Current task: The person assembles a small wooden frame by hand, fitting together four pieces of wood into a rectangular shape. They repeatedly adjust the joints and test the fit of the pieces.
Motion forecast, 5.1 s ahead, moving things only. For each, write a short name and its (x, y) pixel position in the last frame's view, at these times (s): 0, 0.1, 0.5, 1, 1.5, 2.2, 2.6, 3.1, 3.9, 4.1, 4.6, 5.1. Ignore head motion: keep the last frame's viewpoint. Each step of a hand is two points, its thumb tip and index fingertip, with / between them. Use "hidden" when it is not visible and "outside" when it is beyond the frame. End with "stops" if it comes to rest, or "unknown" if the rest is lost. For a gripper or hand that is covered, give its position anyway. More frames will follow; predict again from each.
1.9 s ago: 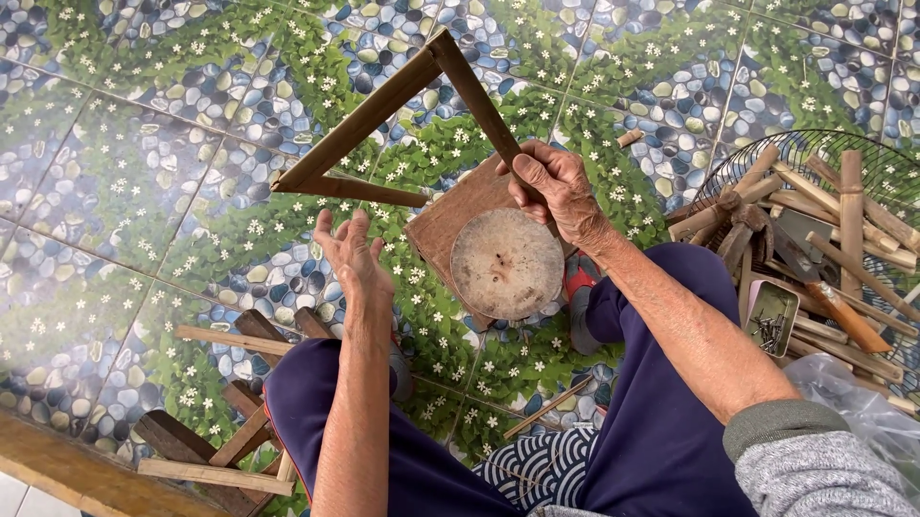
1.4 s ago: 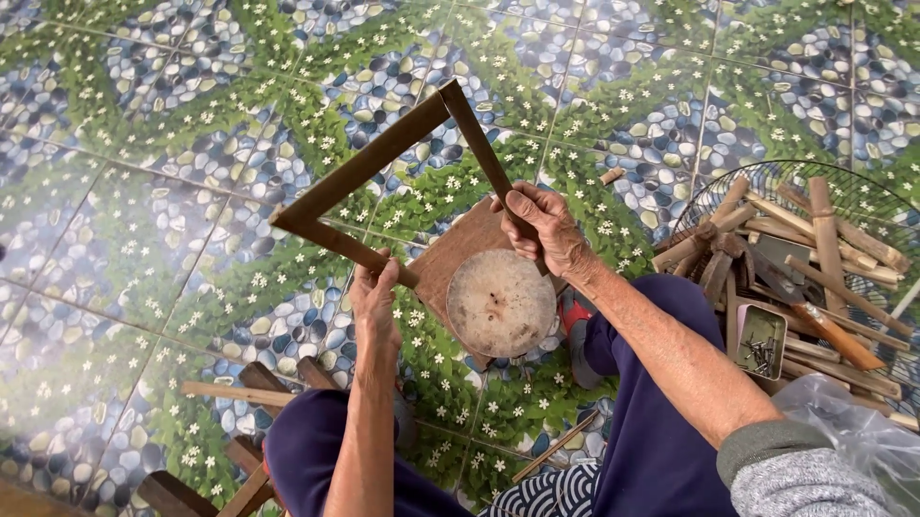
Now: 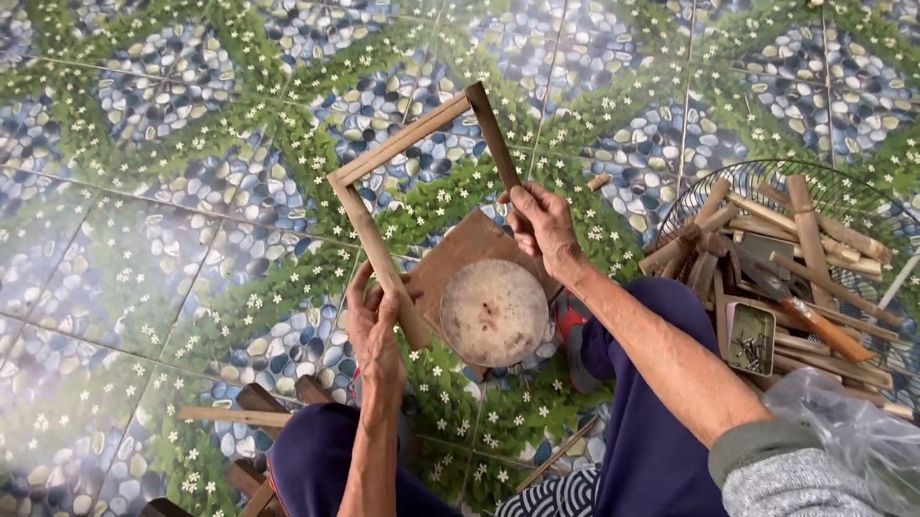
bamboo slat with nail: (378, 261) (380, 257) (382, 258) (381, 260) (378, 261) (368, 252) (324, 296) (289, 283) (402, 279) (396, 270) (422, 259) (417, 251)
wide split bamboo slat: (402, 139) (404, 137) (405, 135) (414, 136) (411, 137) (385, 170) (441, 282) (452, 244) (370, 113) (385, 109) (450, 131) (441, 134)
narrow bamboo slat: (509, 175) (508, 172) (515, 178) (520, 180) (518, 184) (531, 200) (593, 260) (598, 220) (522, 125) (526, 140) (547, 176) (538, 181)
left hand: (394, 288)/(367, 261) (402, 289)/(379, 263) (396, 283)/(361, 256) (381, 280)/(359, 254) (376, 281)/(349, 254) (360, 279)/(404, 258) (288, 271)/(301, 241) (290, 286)/(278, 263) (429, 296)/(429, 276) (406, 299)/(422, 267) (416, 294)/(437, 255) (426, 272)/(394, 245)
right hand: (512, 187)/(500, 199) (515, 185)/(502, 197) (517, 193)/(506, 201) (521, 193)/(508, 205) (518, 194)/(504, 203) (548, 227)/(532, 238) (611, 279)/(602, 292) (609, 230)/(608, 246) (538, 157)/(520, 171) (537, 168)/(516, 178) (553, 185)/(535, 199) (543, 189)/(525, 202)

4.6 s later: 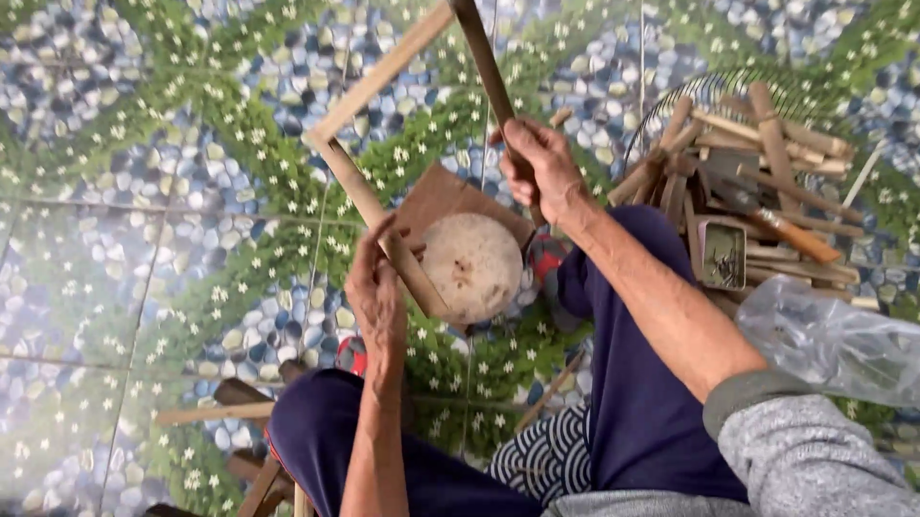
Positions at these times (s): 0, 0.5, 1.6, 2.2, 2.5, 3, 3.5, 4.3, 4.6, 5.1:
bamboo slat with nail: (378, 224) (371, 216) (328, 250) (333, 247) (333, 249) (331, 246) (358, 265) (334, 269) (336, 263) (350, 250)
wide split bamboo slat: (384, 72) (375, 77) (346, 122) (361, 122) (357, 123) (363, 124) (370, 143) (344, 178) (358, 170) (380, 162)
narrow bamboo slat: (502, 112) (493, 119) (480, 148) (486, 153) (483, 155) (489, 159) (490, 176) (434, 226) (442, 220) (452, 220)
left hand: (378, 263)/(394, 217) (386, 237)/(346, 213) (318, 234)/(338, 229) (331, 232)/(345, 225) (332, 234)/(346, 226) (330, 234)/(342, 226) (355, 242)/(355, 233) (334, 254)/(330, 244) (344, 248)/(338, 237) (356, 244)/(351, 230)
right hand: (509, 121)/(492, 140) (499, 127)/(481, 145) (479, 147)/(465, 171) (479, 141)/(464, 165) (477, 142)/(462, 166) (479, 139)/(464, 165) (479, 142)/(465, 168) (428, 198)/(421, 194) (480, 463)/(438, 472) (548, 424)/(525, 417)

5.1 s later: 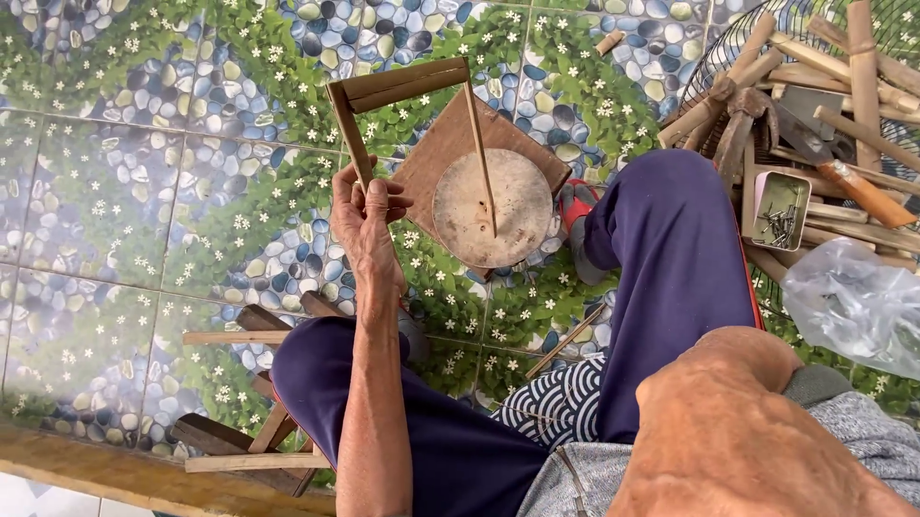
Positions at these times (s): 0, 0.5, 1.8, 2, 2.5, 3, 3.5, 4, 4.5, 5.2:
bamboo slat with nail: (368, 184) (370, 180) (377, 199) (389, 194) (409, 194) (408, 185) (400, 182) (406, 179) (401, 183) (406, 188)
wide split bamboo slat: (404, 83) (407, 82) (415, 100) (431, 97) (449, 97) (451, 91) stops
narrow bamboo slat: (482, 157) (479, 154) (514, 150) (524, 151) (533, 152) stops
left hand: (375, 177)/(370, 162) (379, 177)/(375, 162) (387, 179)/(383, 180) (397, 178)/(393, 186) (419, 175)/(406, 187) (420, 168)/(406, 178) (405, 166)/(397, 178) (415, 164)/(407, 169) (407, 168)/(398, 176) (415, 164)/(407, 166)
right hand: (583, 396)/(556, 385) (662, 426)/(662, 397) (434, 190)/(423, 191) (428, 187)/(419, 189) (416, 198)/(405, 196) (421, 194)/(411, 189) (428, 192)/(427, 192) (428, 191)/(424, 182) (429, 188)/(433, 189) (436, 190)/(434, 180)

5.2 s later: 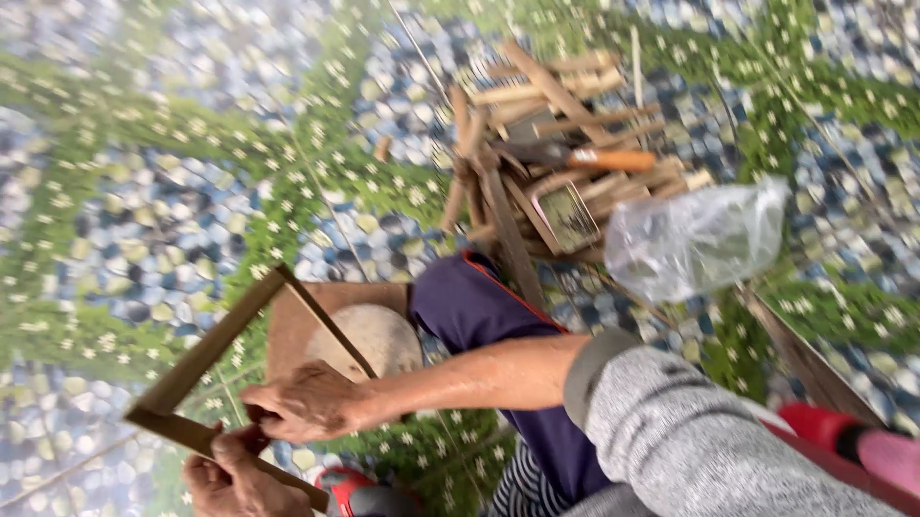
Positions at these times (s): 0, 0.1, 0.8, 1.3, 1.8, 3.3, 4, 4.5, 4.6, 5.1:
bamboo slat with nail: (227, 457) (231, 450) (231, 420) (231, 424) (224, 427) (220, 438) (189, 487) outside outside (185, 514)
wide split bamboo slat: (210, 345) (216, 341) (231, 326) (228, 329) (225, 330) (218, 335) (188, 366) (139, 399) (141, 400) (144, 391)
narrow bamboo slat: (329, 323) (329, 321) (329, 316) (328, 319) (326, 317) (320, 322) (304, 326) (296, 345) (297, 346) (305, 328)
left hand: (218, 435)/(220, 432) (223, 429)/(228, 428) (243, 410)/(241, 406) (239, 413)/(236, 410) (235, 417)/(233, 413) (225, 426)/(226, 417) (165, 486)/(187, 459) (150, 507)/(173, 484) (155, 502)/(180, 480) (157, 498)/(181, 475)
right hand: (268, 422)/(262, 414) (274, 417)/(266, 407) (265, 404)/(260, 406) (266, 411)/(261, 414) (262, 412)/(258, 414) (257, 417)/(253, 418) (282, 304)/(290, 252) (235, 313)/(246, 336) (236, 308)/(246, 338) (239, 304)/(253, 321)

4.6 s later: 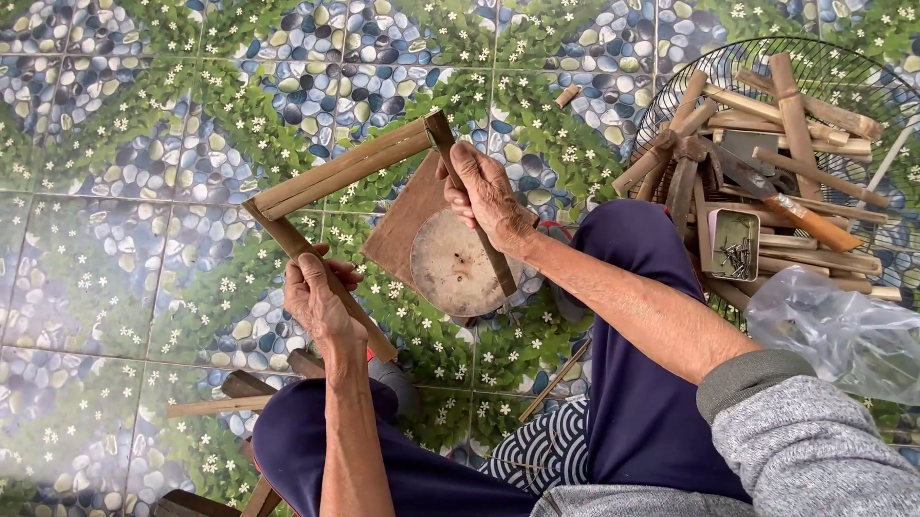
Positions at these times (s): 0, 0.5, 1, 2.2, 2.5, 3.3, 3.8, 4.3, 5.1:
bamboo slat with nail: (319, 279) (321, 276) (320, 272) (341, 313) (347, 318) (335, 328) (315, 338) (324, 336) (367, 335)
wide split bamboo slat: (342, 168) (345, 163) (347, 157) (348, 207) (346, 212) (336, 222) (289, 227) (304, 225) (353, 225)
narrow bamboo slat: (473, 204) (484, 194) (481, 192) (477, 208) (481, 209) (473, 216) (475, 219) (464, 237) (465, 259)
left hand: (303, 254)/(323, 251) (304, 252)/(324, 248) (306, 247)/(324, 242) (294, 254)/(297, 248) (294, 262)/(298, 255) (289, 269)/(293, 264) (245, 287)/(252, 283) (257, 281)/(267, 277) (310, 267)/(317, 266)
right hand: (454, 140)/(437, 172) (454, 140)/(447, 162) (454, 129)/(448, 153) (434, 159)/(437, 179) (434, 157)/(436, 177) (427, 160)/(430, 180) (444, 166)/(437, 179) (435, 192)/(426, 198) (437, 202)/(440, 181)

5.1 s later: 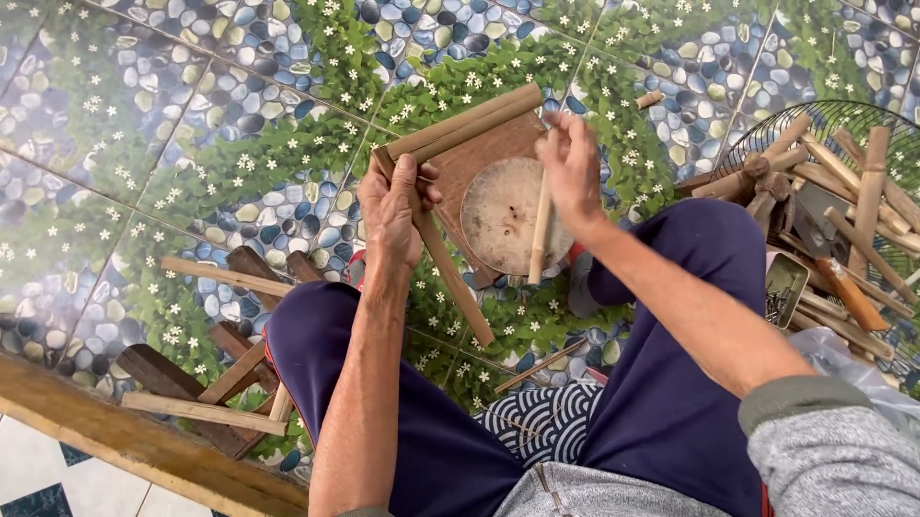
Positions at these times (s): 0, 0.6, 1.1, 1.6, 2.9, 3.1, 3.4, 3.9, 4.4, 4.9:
bamboo slat with nail: (434, 244) (436, 250) (428, 238) (435, 234) (476, 223) (477, 222) (467, 219) (458, 214) (442, 209) (406, 204)
wide split bamboo slat: (464, 125) (486, 144) (492, 127) (500, 144) (548, 116) (547, 116) (539, 124) (519, 153) (498, 170) (481, 153)
left hand: (406, 152)/(409, 155) (431, 156)/(436, 160) (430, 165)/(417, 131) (449, 168)/(451, 149) (498, 173)/(509, 174) (502, 175)/(513, 175) (480, 161)/(491, 163) (458, 152)/(473, 150) (465, 161)/(458, 159) (413, 144)/(404, 149)
right hand: (539, 140)/(545, 121) (517, 159)/(518, 124) (532, 128)/(526, 104) (514, 158)/(527, 144) (514, 138)/(511, 141) (513, 148)/(510, 140) (520, 122)/(503, 137) (508, 142)/(501, 135) (497, 169)/(497, 156) (579, 90)/(535, 133)

